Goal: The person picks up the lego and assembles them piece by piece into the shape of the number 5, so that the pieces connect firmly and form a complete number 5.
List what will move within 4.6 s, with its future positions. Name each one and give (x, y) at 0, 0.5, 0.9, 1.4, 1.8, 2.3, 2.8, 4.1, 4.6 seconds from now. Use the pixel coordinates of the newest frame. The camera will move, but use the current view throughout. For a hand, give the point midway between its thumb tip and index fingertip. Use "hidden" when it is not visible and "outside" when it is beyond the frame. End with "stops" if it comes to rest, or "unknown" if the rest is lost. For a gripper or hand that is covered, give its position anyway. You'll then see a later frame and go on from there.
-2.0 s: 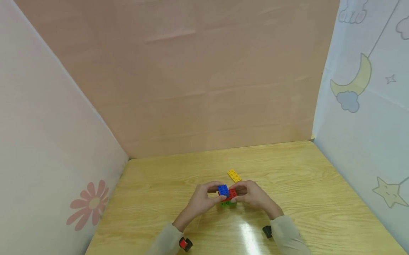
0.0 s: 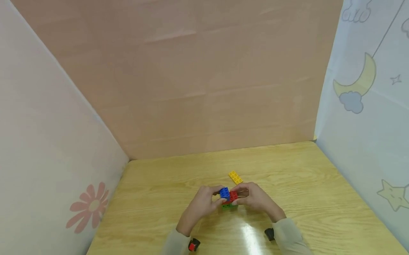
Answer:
right hand: (234, 201) (234, 201) (235, 200) (235, 201) (234, 202) (234, 202) (235, 201) (245, 185) (244, 180)

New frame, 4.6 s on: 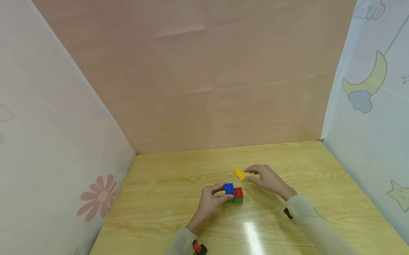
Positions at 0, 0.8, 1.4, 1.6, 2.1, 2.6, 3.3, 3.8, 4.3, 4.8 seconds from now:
flat yellow lego plate: (240, 174) (240, 173) (240, 173) (239, 173) (240, 173) (240, 172) (239, 172) (237, 177) (234, 184) (233, 184)
right hand: (249, 177) (244, 178) (243, 179) (244, 179) (245, 179) (244, 176) (242, 176) (241, 183) (237, 190) (237, 189)

